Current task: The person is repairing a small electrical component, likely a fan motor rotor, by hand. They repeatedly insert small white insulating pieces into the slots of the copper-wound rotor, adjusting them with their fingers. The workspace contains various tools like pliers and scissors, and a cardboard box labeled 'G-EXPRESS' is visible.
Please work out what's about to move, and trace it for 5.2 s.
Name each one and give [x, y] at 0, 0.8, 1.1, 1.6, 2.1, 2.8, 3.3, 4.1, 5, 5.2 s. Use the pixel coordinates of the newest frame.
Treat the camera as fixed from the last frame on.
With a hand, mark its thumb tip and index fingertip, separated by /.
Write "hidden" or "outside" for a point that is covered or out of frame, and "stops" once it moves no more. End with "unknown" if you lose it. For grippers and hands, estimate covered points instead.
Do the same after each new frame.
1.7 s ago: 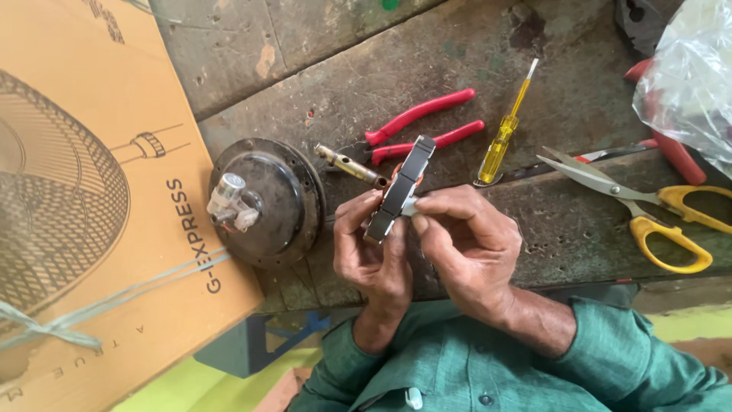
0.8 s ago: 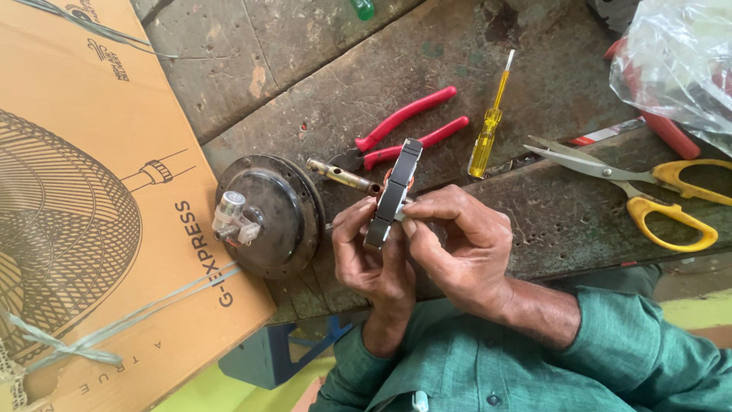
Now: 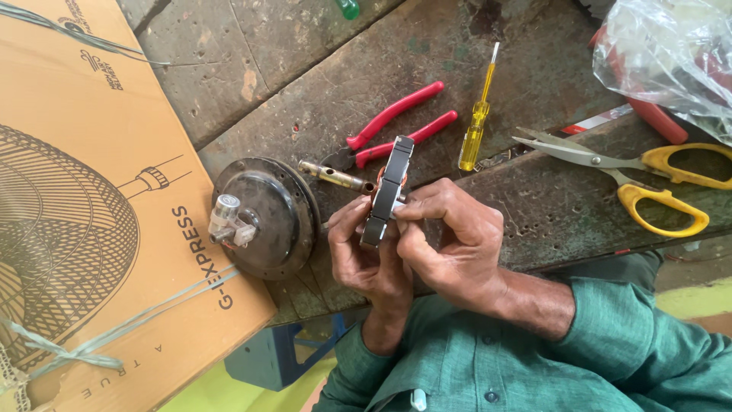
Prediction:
black copper-wound motor rotor with metal shaft: [387, 192] [393, 192] [391, 195] [385, 198] [380, 199] [379, 199] [378, 198] [370, 200] stops
small white insulating piece: [396, 211] [403, 211] [401, 215] [393, 218] [389, 217] [381, 220] [381, 219] [381, 218] [387, 215] [386, 214]
left hand: [394, 221]/[366, 205] [398, 221]/[374, 203] [390, 226]/[371, 204] [383, 231]/[364, 206] [381, 230]/[358, 210] [382, 233]/[362, 207] [380, 232]/[358, 209] [375, 233]/[352, 206] stops
right hand: [406, 220]/[403, 213] [409, 222]/[413, 206] [405, 226]/[417, 207] [397, 230]/[411, 208] [396, 230]/[397, 208] [395, 234]/[390, 217] [391, 233]/[385, 221] [395, 223]/[388, 210] [402, 220]/[394, 207] [402, 217]/[396, 203]

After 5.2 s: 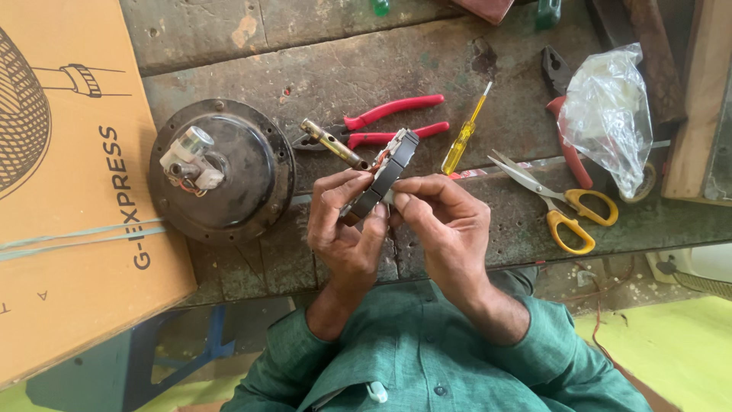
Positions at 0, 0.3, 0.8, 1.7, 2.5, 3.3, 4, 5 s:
right hand: [405, 200]/[400, 187] [406, 198]/[405, 188] [408, 196]/[405, 181] [404, 193]/[402, 177] [394, 193]/[399, 175] [395, 189]/[395, 174] [394, 189]/[396, 174] [400, 191]/[397, 177]

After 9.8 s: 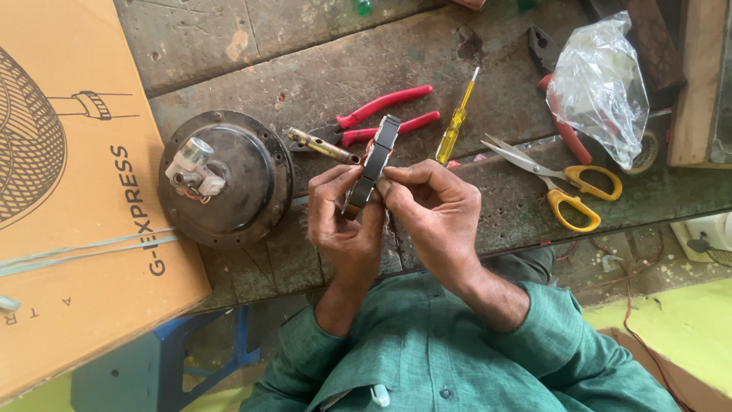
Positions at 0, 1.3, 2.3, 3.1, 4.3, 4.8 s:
black copper-wound motor rotor with metal shaft: [372, 166] [384, 159] [398, 150] [402, 149] stops
left hand: [379, 189]/[358, 171] [384, 187]/[365, 168] [391, 190]/[375, 168] [394, 190]/[378, 168] [397, 192]/[379, 168] [392, 187]/[377, 164]
right hand: [389, 185]/[387, 176] [395, 182]/[397, 172] [410, 180]/[412, 167] stops

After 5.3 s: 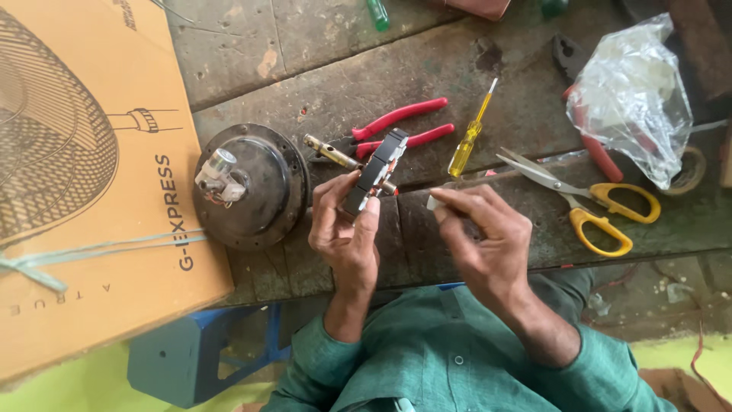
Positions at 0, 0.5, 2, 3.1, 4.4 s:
black copper-wound motor rotor with metal shaft: [374, 174] [363, 182] [365, 149] stops
small white insulating piece: [433, 203] [450, 232] [465, 229] [499, 196] [453, 217]
left hand: [373, 202]/[356, 175] [356, 189]/[332, 167] [456, 244]/[450, 240] [468, 224]/[477, 204] [440, 225]/[430, 206]
right hand: [443, 209]/[440, 189] [456, 239]/[451, 217] [465, 226]/[465, 206] [521, 193]/[522, 175] [467, 225]/[454, 207]

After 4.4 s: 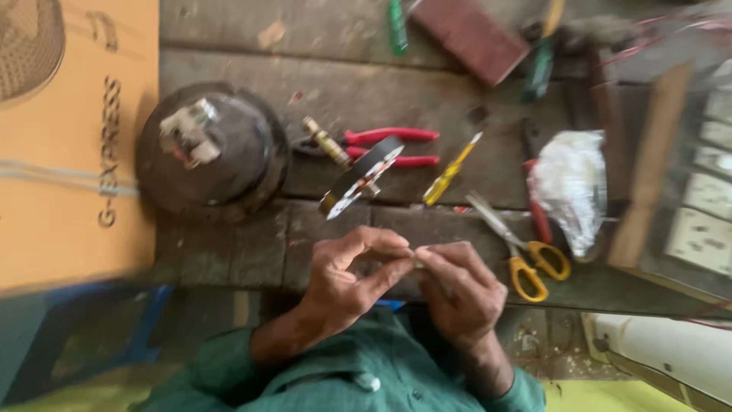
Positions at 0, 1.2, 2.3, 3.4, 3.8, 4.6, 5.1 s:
small white insulating piece: [416, 260] [381, 257] [378, 200] stops
left hand: [404, 264]/[399, 246] [373, 266]/[352, 234] [363, 214]/[344, 189] stops
right hand: [422, 268]/[422, 253] [381, 268]/[386, 246] [387, 212]/[387, 194] [383, 209]/[382, 193] [386, 210]/[383, 195] stops

